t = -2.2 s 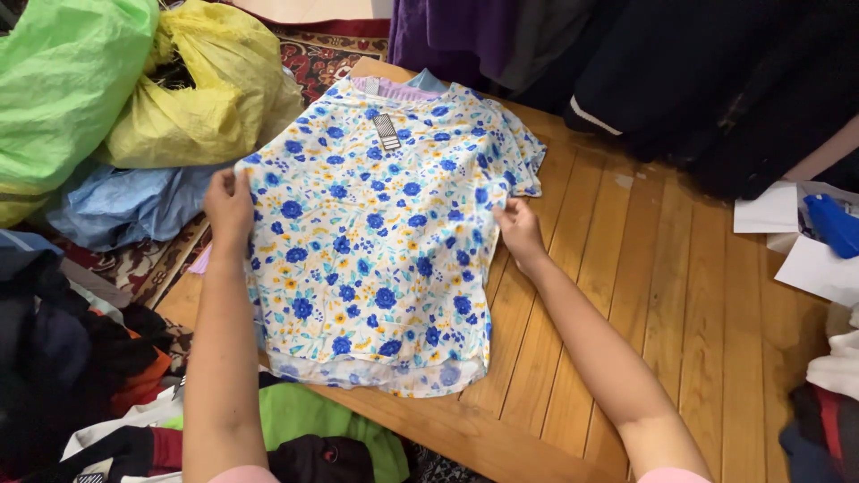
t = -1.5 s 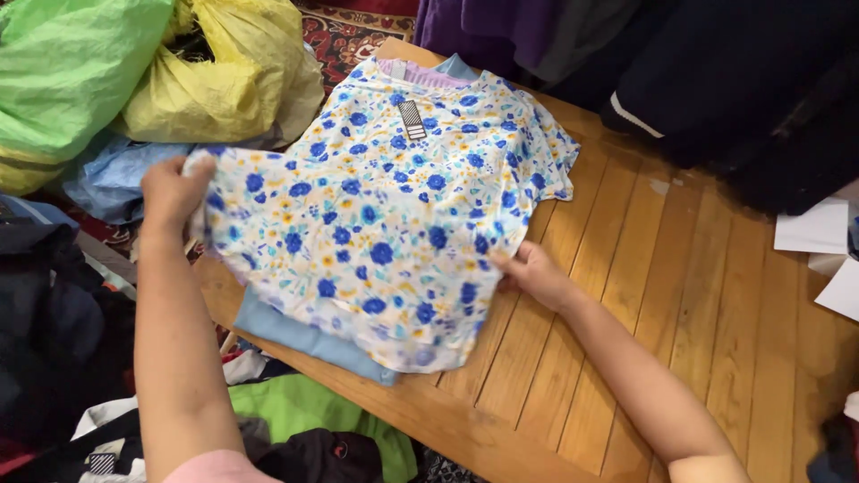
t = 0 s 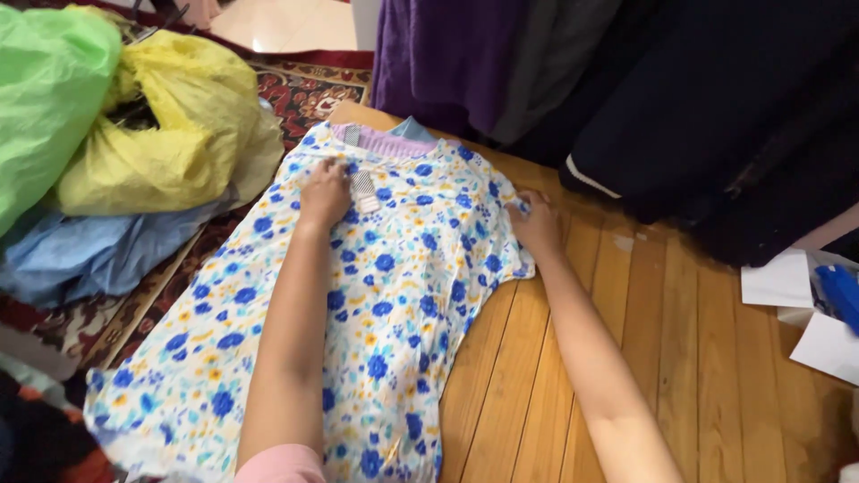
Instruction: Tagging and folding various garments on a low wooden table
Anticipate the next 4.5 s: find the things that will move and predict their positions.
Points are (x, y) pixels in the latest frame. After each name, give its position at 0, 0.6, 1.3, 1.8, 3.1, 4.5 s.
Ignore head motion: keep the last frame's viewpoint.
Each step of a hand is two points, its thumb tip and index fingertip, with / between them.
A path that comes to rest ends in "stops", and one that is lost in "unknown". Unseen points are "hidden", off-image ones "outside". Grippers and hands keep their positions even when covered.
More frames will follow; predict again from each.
white shirt with blue floral print: (362, 295) (369, 282) (368, 277) (353, 293) (343, 295) (356, 305)
left hand: (347, 179)/(346, 166) (335, 142)/(320, 141) (371, 147)/(360, 126) (336, 284)/(326, 253) (138, 349)/(135, 354) (432, 442)/(419, 377)
right hand: (508, 205)/(520, 194) (522, 203)/(527, 199) (543, 200)/(554, 185) (531, 234)/(538, 225) (351, 213)/(350, 197) (439, 368)/(441, 366)

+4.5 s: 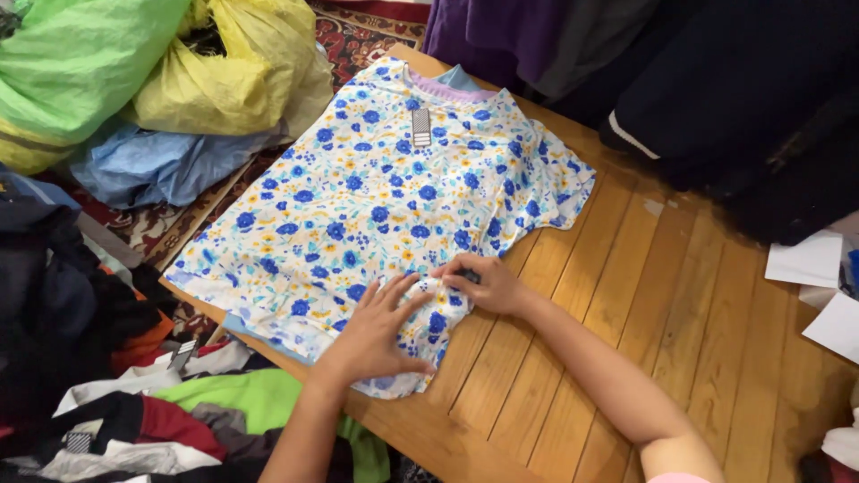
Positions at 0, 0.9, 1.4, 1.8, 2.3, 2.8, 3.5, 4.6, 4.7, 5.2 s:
white shirt with blue floral print: (376, 215) (367, 182) stops
lilac ribbed top: (454, 93) (454, 93) (401, 280) (421, 285) (420, 279) (413, 269) (412, 249) stops
light blue garment: (255, 335) (255, 335) (255, 335) (255, 335) (359, 340) (364, 342) (382, 343) (391, 344) stops
left hand: (427, 342)/(423, 286) (350, 209)/(344, 196) (422, 321)/(416, 302) (414, 349)/(419, 298) (380, 265)/(387, 282) (391, 263)/(393, 277) (370, 245)/(374, 260) (390, 263)/(385, 263) (402, 272)/(394, 266) (390, 264)/(382, 266)
right hand: (442, 286)/(444, 285) (415, 194)/(420, 190) (419, 262)/(422, 262) (446, 327)/(451, 321) (442, 293)/(443, 290) (432, 274)/(439, 273) (436, 318)/(444, 320) (463, 279)/(466, 281) (474, 285)/(478, 283) (447, 296)/(456, 294)

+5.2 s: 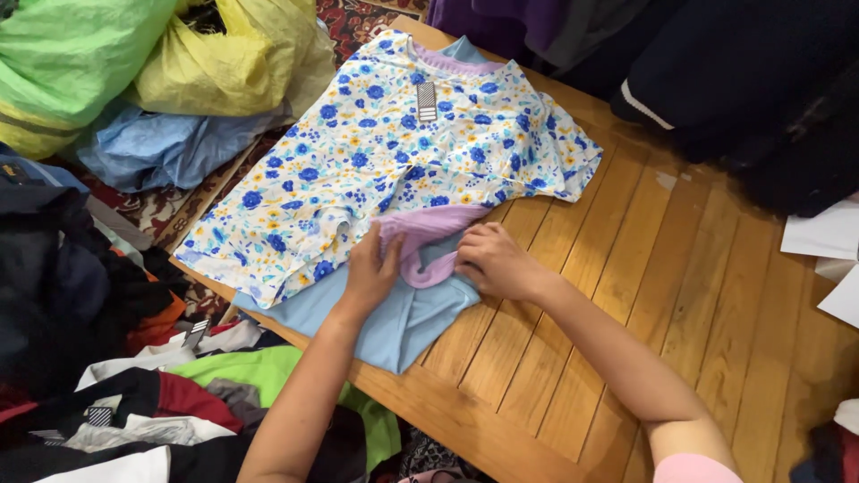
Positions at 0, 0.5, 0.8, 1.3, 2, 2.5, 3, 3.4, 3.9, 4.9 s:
white shirt with blue floral print: (376, 158) (376, 158) (376, 158) (376, 158) (377, 164) (386, 204) (363, 201) (358, 204) (356, 198) (363, 204)
lilac ribbed top: (423, 225) (415, 229) (428, 239) (435, 266) (474, 305) stops
light blue garment: (403, 315) (237, 301) stops
left hand: (399, 238)/(392, 240) (400, 234)/(402, 234) (420, 251)/(420, 252) (429, 314)/(432, 311) (390, 250)/(383, 231) (433, 269)/(429, 265) (436, 201)/(428, 168) (436, 199)/(428, 166) (432, 158)/(421, 136) (436, 168)/(428, 143)
right hand: (457, 270)/(466, 268) (448, 362)/(453, 360) (453, 210)/(453, 210) (464, 272)/(465, 282) (487, 190)/(489, 192) (535, 171)/(536, 176) (572, 149)/(569, 151) (638, 154)/(633, 159) (557, 130)/(564, 108) (605, 158)/(614, 153)

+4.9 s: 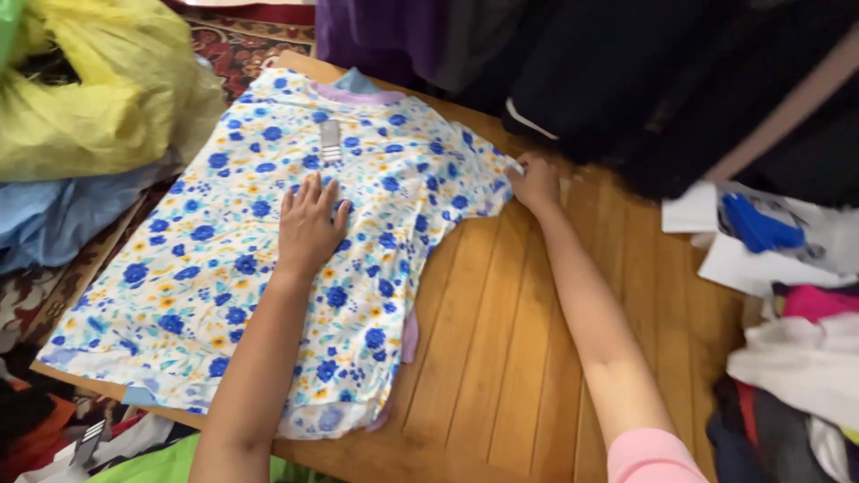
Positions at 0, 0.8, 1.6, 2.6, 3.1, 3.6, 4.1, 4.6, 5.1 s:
white shirt with blue floral print: (275, 255) (275, 251) (271, 240) (316, 260) stops
white long-sleeved blouse: (803, 365) (803, 365) (803, 365) (803, 365) (803, 365) outside outside (842, 341) (626, 324)
left hand: (349, 204)/(335, 180) (436, 255)/(419, 244) (432, 228)/(414, 194) (474, 257)/(473, 235) outside outside/(835, 288) outside (726, 200)/(712, 200) (549, 181)/(537, 180)
right hand: (508, 170)/(515, 164) (487, 165)/(495, 166) (415, 131)/(413, 119) (591, 235)/(603, 207) outside outside outside outside (619, 378)/(610, 365)

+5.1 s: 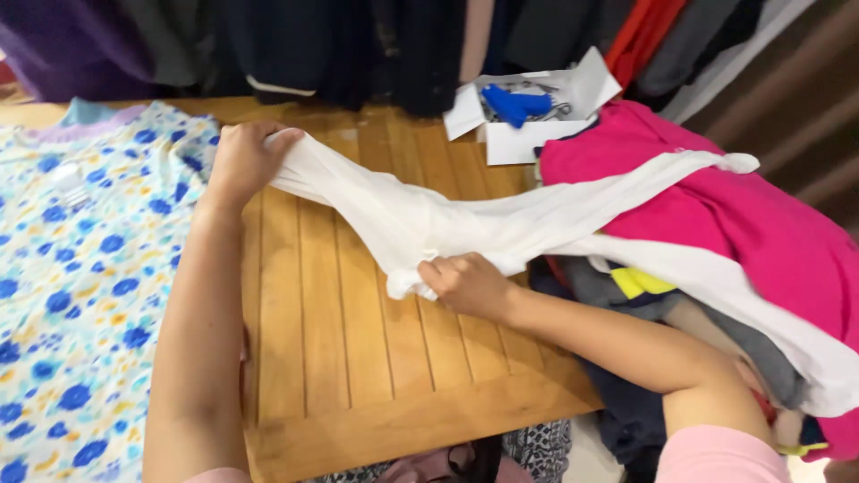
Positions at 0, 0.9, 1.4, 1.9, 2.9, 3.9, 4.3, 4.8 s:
white long-sleeved blouse: (429, 231) (336, 275) (322, 269) (379, 225) (356, 195) (363, 232) (359, 230) (357, 210)
left hand: (298, 132)/(292, 136) (189, 218)/(177, 216) (188, 224)/(180, 219) (218, 206)/(215, 200) (151, 195)/(151, 199) (292, 227)/(295, 210) (318, 246)/(316, 215) (281, 213)/(278, 193)
right hand: (435, 278)/(424, 271) (313, 265)/(310, 243) (318, 202)/(321, 191) (467, 155)/(472, 149) (521, 104)/(528, 110) (422, 201)/(415, 185) (414, 239)/(414, 231) (422, 187)/(420, 177)

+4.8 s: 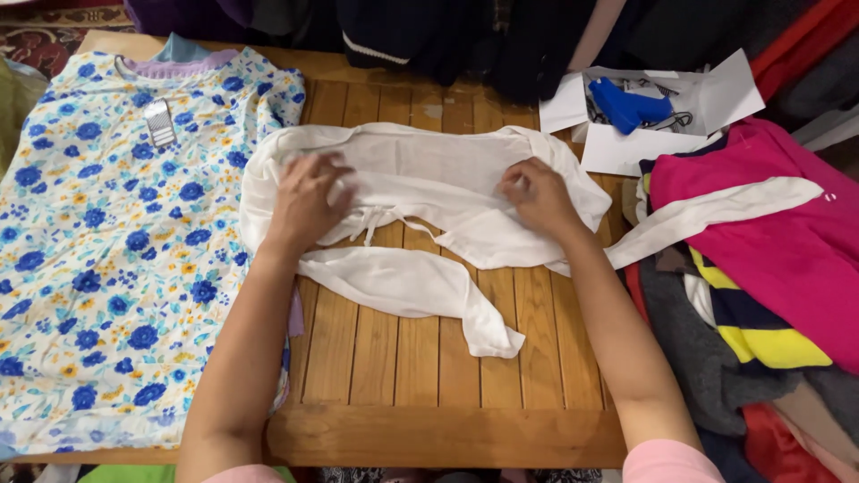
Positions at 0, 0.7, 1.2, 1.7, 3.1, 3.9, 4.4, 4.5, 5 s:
white long-sleeved blouse: (423, 195) (426, 215) (428, 241) (430, 235) (415, 235) (414, 240) (412, 242) (414, 242) (419, 237)
left hand: (353, 193)/(353, 173) (368, 247)/(378, 236) (368, 201)/(371, 194) (371, 179)/(365, 155) (387, 154)/(390, 149) (389, 148)/(388, 141) (387, 151)/(382, 135) (386, 151)/(381, 135) (380, 147)/(383, 138)
right hand: (503, 189)/(503, 179) (523, 232)/(503, 235) (511, 196)/(505, 182) (511, 201)/(527, 174) (407, 157)/(411, 146) (399, 152)/(397, 148) (388, 158)/(386, 141) (394, 154)/(390, 143) (444, 123)/(445, 120)

